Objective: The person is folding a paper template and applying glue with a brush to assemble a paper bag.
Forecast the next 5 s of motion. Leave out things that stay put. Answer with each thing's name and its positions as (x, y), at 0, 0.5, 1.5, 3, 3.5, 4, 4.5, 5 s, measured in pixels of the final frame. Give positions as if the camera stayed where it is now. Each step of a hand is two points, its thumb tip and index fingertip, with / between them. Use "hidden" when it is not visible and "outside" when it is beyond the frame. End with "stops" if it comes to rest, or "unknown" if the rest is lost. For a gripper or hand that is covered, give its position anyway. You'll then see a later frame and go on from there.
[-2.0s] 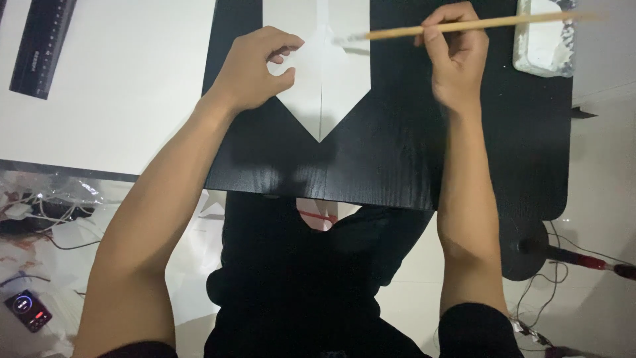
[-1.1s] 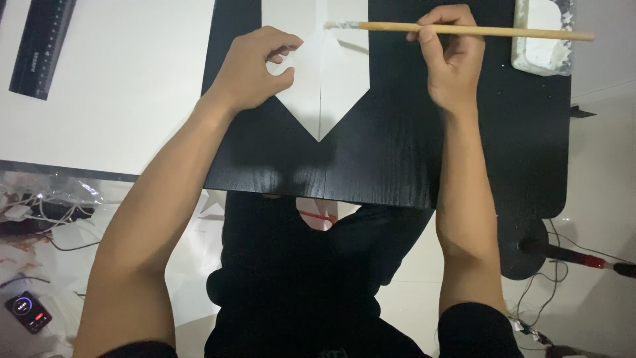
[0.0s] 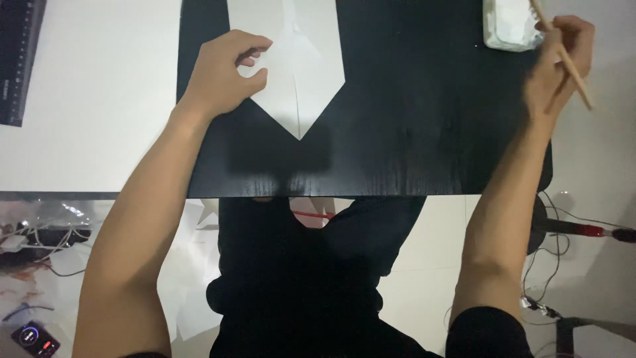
wooden glue brush: (561, 52) (510, 57) stops
white paper bag with gold band: (290, 50) (288, 39) (285, 36) (283, 38) (284, 43) stops
left hand: (263, 70)/(269, 47) (263, 70)/(269, 46) (262, 69)/(265, 51) (267, 78)/(277, 74) (270, 80)/(279, 75) (269, 82)/(280, 81) (266, 82)/(277, 83) (273, 85)/(283, 89)
right hand: (554, 31)/(550, 19) (499, 63)/(521, 38) (319, 60)/(315, 39) (312, 82)/(300, 80) (316, 85)/(299, 80) (313, 87)/(294, 87) (308, 88)/(288, 91) (324, 82)/(302, 80)

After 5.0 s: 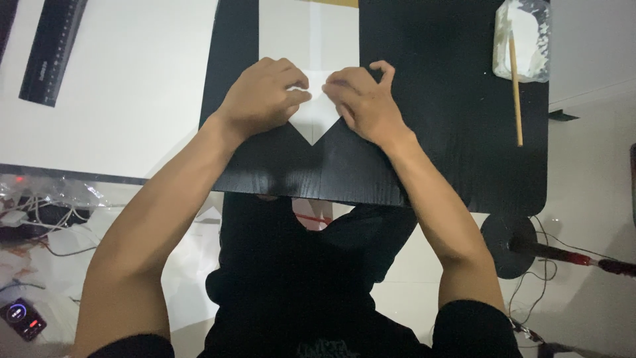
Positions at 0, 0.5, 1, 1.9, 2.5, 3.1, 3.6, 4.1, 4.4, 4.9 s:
stack of large white paper sheets: (102, 80) (102, 80) (102, 80) (102, 80) (102, 80) (102, 93) (101, 94) (106, 85) stops
left hand: (296, 92)/(305, 97) (298, 93)/(297, 102) (304, 99)/(304, 101) (302, 97)/(303, 103) (285, 116)/(296, 112) (198, 114)/(194, 103) (192, 174)/(182, 135) (119, 175)/(113, 159) (111, 169)/(110, 153) (109, 178)/(94, 163)
right hand: (344, 94)/(325, 91) (339, 99)/(328, 95) (339, 100)/(321, 100) (336, 100)/(316, 106) (336, 99)/(320, 107) (333, 103)/(319, 103) stops

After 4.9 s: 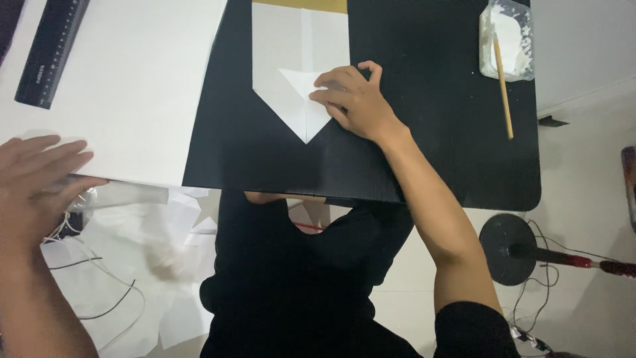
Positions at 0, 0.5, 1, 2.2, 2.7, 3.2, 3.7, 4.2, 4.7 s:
stack of large white paper sheets: (101, 85) (102, 83) (101, 84) (104, 76) (103, 73) (108, 72) stops
left hand: (101, 177)/(86, 160) (97, 171)/(89, 158) (89, 181)/(72, 162) (82, 176)/(19, 157) (69, 158)/(24, 177) (87, 157)/(52, 166) (81, 164)/(44, 164) (179, 147)/(173, 135) (291, 106)/(302, 96)
right hand: (326, 100)/(313, 99) (327, 100)/(313, 100) (324, 102)/(313, 101) (323, 102)/(312, 100) (254, 149)/(247, 141) (212, 160)/(207, 139) (212, 150)/(207, 131) (312, 101)/(309, 87) (323, 107)/(309, 96)

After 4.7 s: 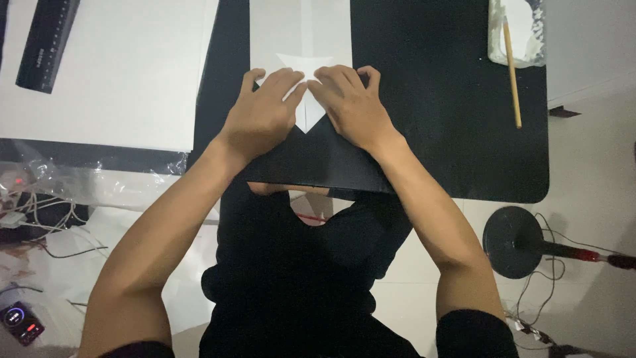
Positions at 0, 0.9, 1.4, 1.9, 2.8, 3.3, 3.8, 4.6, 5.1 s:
white paper bag with gold band: (302, 47) (303, 31) (302, 45) (301, 54) (298, 101) stops
left hand: (290, 94)/(302, 84) (288, 138)/(279, 110) (290, 142)/(291, 124) (286, 158)/(297, 137) (294, 194)/(303, 186) (299, 195)/(312, 192) (302, 197)/(308, 194) (281, 189)/(285, 187) (288, 193)/(289, 194)
right hand: (324, 95)/(309, 84) (334, 130)/(325, 108) (327, 139)/(318, 116) (322, 149)/(313, 134) (319, 186)/(321, 179) (317, 188)/(318, 186) (312, 190)/(312, 189) (319, 187)/(318, 184) (319, 188)/(319, 185)

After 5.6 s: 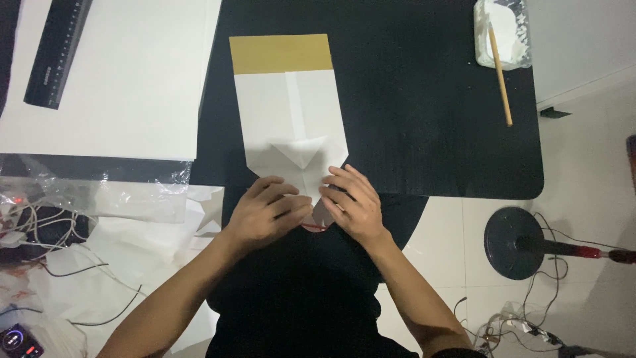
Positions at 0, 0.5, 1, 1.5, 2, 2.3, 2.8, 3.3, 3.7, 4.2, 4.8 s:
white paper bag with gold band: (290, 114) (289, 114) (292, 114) (295, 109) (300, 61) (306, 43) (306, 34) stops
left hand: (307, 211)/(307, 209) (285, 194)/(288, 195) (283, 192)/(286, 193) (283, 181)/(283, 181) (298, 130)/(294, 125) (300, 92)/(295, 85) (309, 94)/(315, 81) (316, 86)/(311, 84) (316, 93)/(302, 93) (302, 88)/(293, 88) (299, 86)/(292, 87)
right hand: (319, 194)/(319, 192) (313, 201)/(314, 200) (317, 195)/(318, 189) (325, 183)/(326, 181) (331, 129)/(330, 127) (331, 93)/(331, 91) (331, 92)/(330, 81) (321, 100)/(316, 87) (321, 95)/(319, 90) (329, 91)/(330, 89) (330, 92)/(331, 88)

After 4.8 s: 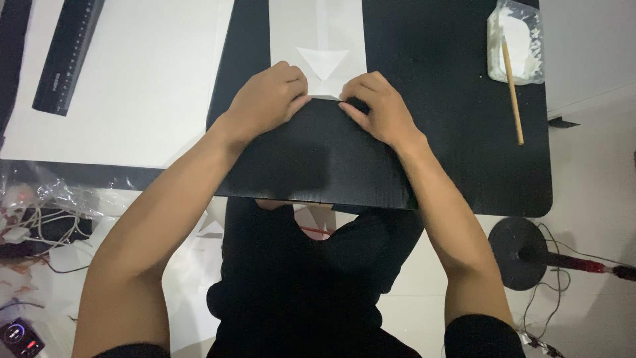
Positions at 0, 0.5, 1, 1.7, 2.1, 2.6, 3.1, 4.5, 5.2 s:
left hand: (308, 96)/(301, 96) (307, 102)/(304, 98) (307, 105)/(302, 101) (315, 108)/(310, 105) (310, 108)/(304, 105) (309, 100)/(303, 101) (307, 93)/(304, 95) (312, 94)/(318, 81) (317, 101)/(308, 105)
right hand: (340, 105)/(342, 100) (346, 100)/(347, 100) (345, 104)/(346, 102) (328, 112)/(326, 107) (332, 113)/(330, 102) (346, 101)/(347, 98) (346, 94)/(346, 93) (324, 116)/(318, 95) (341, 106)/(336, 94)

